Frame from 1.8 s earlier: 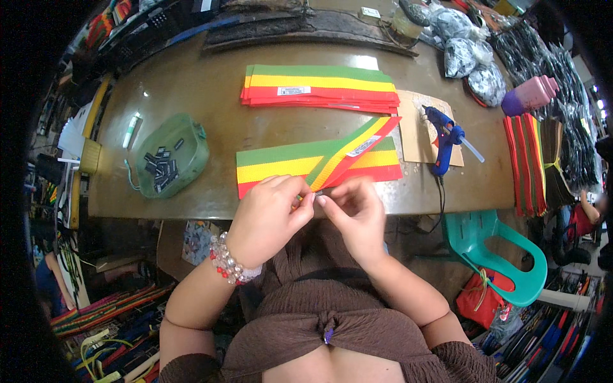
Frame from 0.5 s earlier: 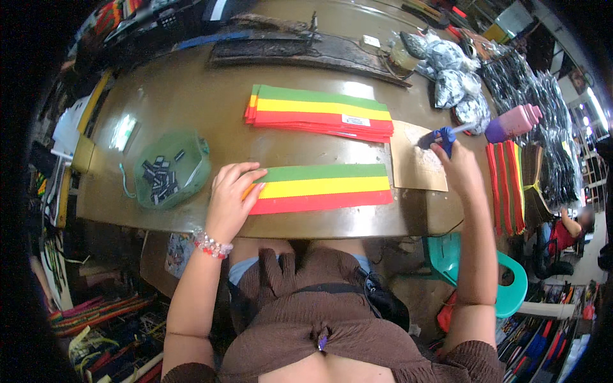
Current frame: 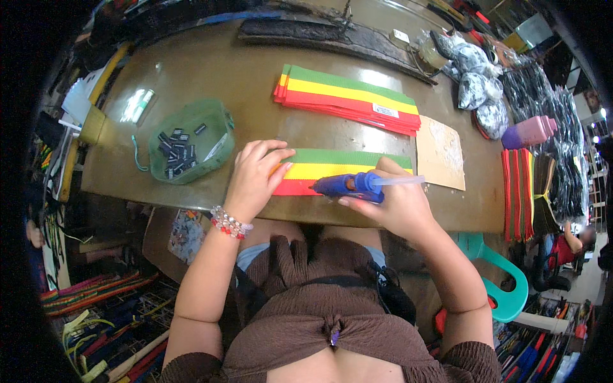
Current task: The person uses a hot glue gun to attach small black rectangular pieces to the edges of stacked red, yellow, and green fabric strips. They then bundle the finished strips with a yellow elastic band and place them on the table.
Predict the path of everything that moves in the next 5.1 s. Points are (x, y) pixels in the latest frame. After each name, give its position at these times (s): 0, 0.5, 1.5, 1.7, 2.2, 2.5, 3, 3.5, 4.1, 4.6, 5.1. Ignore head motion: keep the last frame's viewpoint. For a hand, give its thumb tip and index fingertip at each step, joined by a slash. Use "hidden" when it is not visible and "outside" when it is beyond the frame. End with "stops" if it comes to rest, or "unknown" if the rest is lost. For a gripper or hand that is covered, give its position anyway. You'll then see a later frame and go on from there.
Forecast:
blue hot glue gun: (352, 186) (374, 166) (459, 160) (459, 160) (459, 160) (459, 160) (459, 160) (459, 160) (459, 160) (473, 137) (473, 157)
small white printed label: hidden hidden (212, 148) (212, 143) (347, 222) (331, 214) (320, 186) (318, 186) (326, 187) stops
left hand: (286, 166)/(288, 153) (283, 167)/(286, 155) (215, 136)/(210, 133) (211, 138)/(205, 136) (330, 229)/(331, 221) (312, 211)/(308, 206) (302, 185)/(289, 184) (303, 190)/(303, 177) (201, 132)/(200, 129) (200, 114)/(201, 109) (322, 161)/(326, 148)
right hand: (347, 204)/(362, 185) (374, 192)/(391, 179) (418, 201)/(426, 192) (417, 201)/(425, 193) (340, 230)/(338, 226) (336, 215)/(336, 211) (329, 183)/(336, 177) (328, 195)/(336, 177) (346, 223)/(369, 180) (464, 145)/(470, 149) (460, 171)/(469, 171)

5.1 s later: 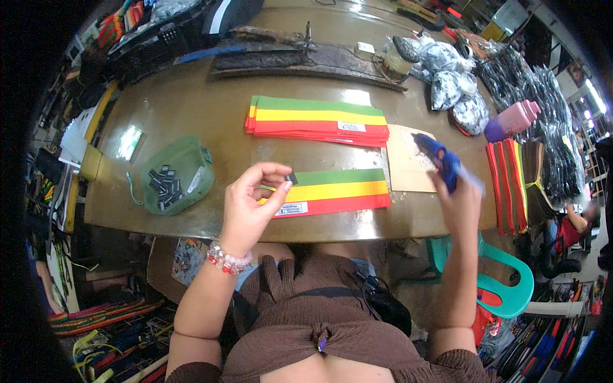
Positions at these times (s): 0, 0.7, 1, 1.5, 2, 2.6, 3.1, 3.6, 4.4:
blue hot glue gun: (443, 158) (371, 217) (414, 183) (431, 167) (431, 167) (431, 167) (431, 167) (429, 156) (380, 200)
red, yellow and green fabric strip: (324, 191) (324, 191) (324, 191) (324, 191) (324, 191) (338, 200) (338, 201) (323, 65) (301, 112)
small black rectangular tag: (291, 178) (315, 187) (310, 186) (354, 257) (350, 253) (354, 204) (352, 203) hidden hidden
left hand: (287, 184)/(289, 172) (307, 190)/(310, 184) (302, 188)/(306, 181) (338, 261)/(351, 259) (333, 225)/(338, 207) (344, 210)/(352, 196) (349, 209)/(349, 201) (326, 72)/(318, 68) (319, 201)/(323, 181)
right hand: (432, 175)/(443, 173) (351, 232)/(376, 222) (400, 191)/(410, 192) (355, 261)/(353, 256) (349, 259)/(348, 256) (358, 209)/(352, 206) (356, 204)/(351, 203) (420, 166)/(434, 160) (374, 217)/(391, 205)

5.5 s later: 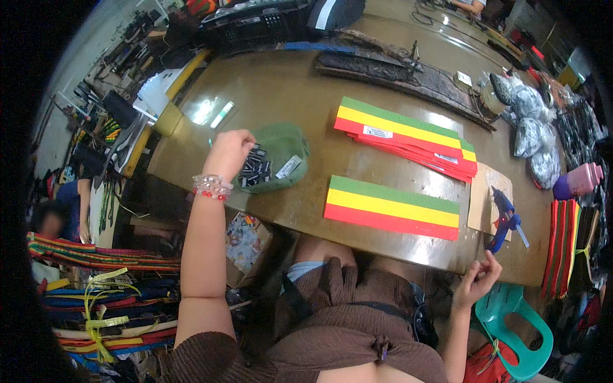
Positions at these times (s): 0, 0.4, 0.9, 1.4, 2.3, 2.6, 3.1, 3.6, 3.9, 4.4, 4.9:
blue hot glue gun: (505, 214) (505, 214) (505, 214) (505, 214) (505, 214) (505, 214) (505, 214) (519, 180) (445, 229) (437, 231) (503, 215)
small white printed label: (289, 167) (290, 162) (412, 223) (421, 226) stops
small black rectangular tag: hidden hidden hidden hidden hidden hidden hidden (281, 130) (377, 167) (397, 181) (415, 233)
left hand: (253, 146)/(251, 142) (290, 160)/(283, 154) (408, 228)/(408, 213) (411, 221)/(402, 215) (381, 235)/(393, 222) (261, 150)/(258, 149) (258, 145)/(253, 147) (277, 125)/(281, 121) (367, 162)/(374, 154) (387, 178)/(396, 168) (403, 223)/(419, 193)
right hand: (477, 262)/(487, 253) (452, 243)/(454, 238) (418, 224)/(416, 219) (432, 227)/(439, 229) (403, 265)/(432, 221) (403, 264)/(432, 222) (497, 246)/(505, 245) (511, 194)/(523, 195) (430, 241)/(451, 235) (432, 244)/(451, 240) (493, 237)/(497, 242)

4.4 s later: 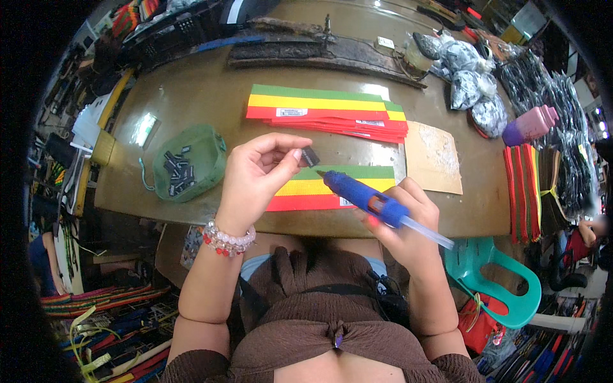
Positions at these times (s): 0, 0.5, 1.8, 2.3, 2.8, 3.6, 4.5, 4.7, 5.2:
blue hot glue gun: (369, 199) (447, 169) stops
stack of red, yellow and green strips: (333, 122) (333, 122) (333, 122) (333, 122) (333, 122) (325, 121) (330, 170) (330, 169) (338, 194)
red, yellow and green fabric strip: (324, 188) (324, 188) (321, 206) (320, 208) (313, 209) hidden hidden hidden hidden
small white printed label: (347, 202) (347, 202) (353, 170) (350, 171) (352, 147) (355, 121) hidden hidden hidden
small black rectangular tag: (309, 156) (339, 206) (320, 232) (313, 232) hidden hidden hidden hidden hidden
left hand: (297, 155)/(306, 143) (324, 198)/(333, 163) (303, 247)/(313, 224) (301, 248)/(309, 229) (286, 232)/(287, 224) (257, 100)/(246, 90) (274, 162)/(266, 136) (275, 162)/(268, 140) (327, 210)/(336, 149)
right hand: (365, 214)/(386, 205) (441, 194)/(447, 198) (327, 235)/(319, 234) (321, 233)/(313, 235) (302, 229)/(306, 220) (390, 112)/(401, 121) (377, 205)/(385, 176) (373, 208)/(383, 178) (383, 211)/(386, 182)

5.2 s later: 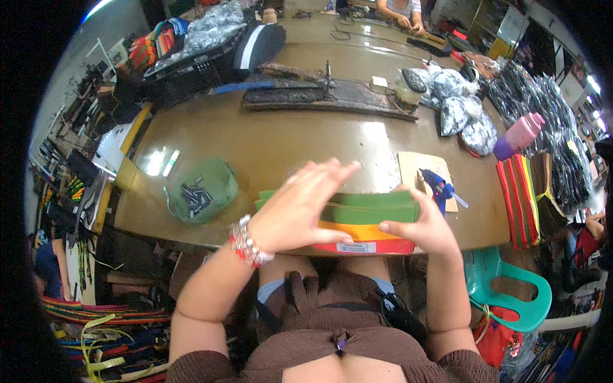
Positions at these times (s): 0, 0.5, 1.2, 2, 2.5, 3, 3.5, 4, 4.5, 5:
stack of red, yellow and green strips: (345, 218) (316, 185) (340, 210) (342, 203) (344, 199) (346, 203) (339, 217) (333, 222) stops
left hand: (336, 230)/(341, 179) (274, 165)/(285, 154) (286, 210)/(280, 175) (307, 222)/(304, 212) (320, 221)/(320, 200) (305, 211)/(310, 178) (301, 219)/(304, 194) (303, 233)/(304, 217) (309, 227)/(308, 201) (309, 225)/(305, 197)
right hand: (382, 227)/(384, 204) (388, 269)/(380, 207) (383, 238)/(388, 210) (384, 223)/(388, 202) (383, 223)/(387, 204) (383, 224)/(388, 205) (379, 222)/(403, 195) (441, 217)/(468, 205) (425, 230)/(460, 219) (390, 237)/(403, 215)

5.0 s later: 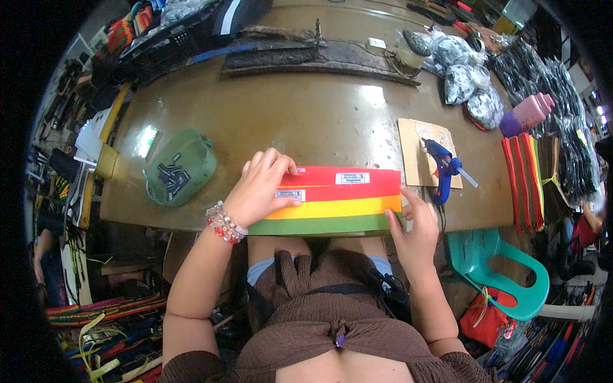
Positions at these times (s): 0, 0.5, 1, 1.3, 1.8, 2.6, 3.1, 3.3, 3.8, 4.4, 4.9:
blue hot glue gun: (444, 165) (444, 165) (463, 140) (410, 144) (341, 160) (314, 154) (449, 167) stops
stack of red, yellow and green strips: (328, 199) (325, 201) (321, 204) (319, 204) (316, 205) (315, 206) (318, 206) (317, 203) (325, 196) (327, 177) (321, 182)
left hand: (297, 201)/(291, 171) (297, 205)/(295, 187) (290, 202)/(299, 181) (290, 202)/(301, 180) (288, 204)/(295, 185) (289, 201)/(293, 181) (292, 204)/(299, 181) (290, 201)/(293, 179) (307, 200)/(306, 167) (309, 194)/(302, 162) (327, 200)/(320, 159)
right hand: (388, 216)/(403, 192) (406, 209)/(434, 190) (457, 155)/(467, 154) (405, 162)/(415, 154) (336, 180)/(358, 167) (355, 157)/(353, 145) (439, 173)/(448, 175) (445, 194)/(458, 197) (387, 212)/(403, 204) (386, 198)/(396, 168) (368, 208)/(392, 174)

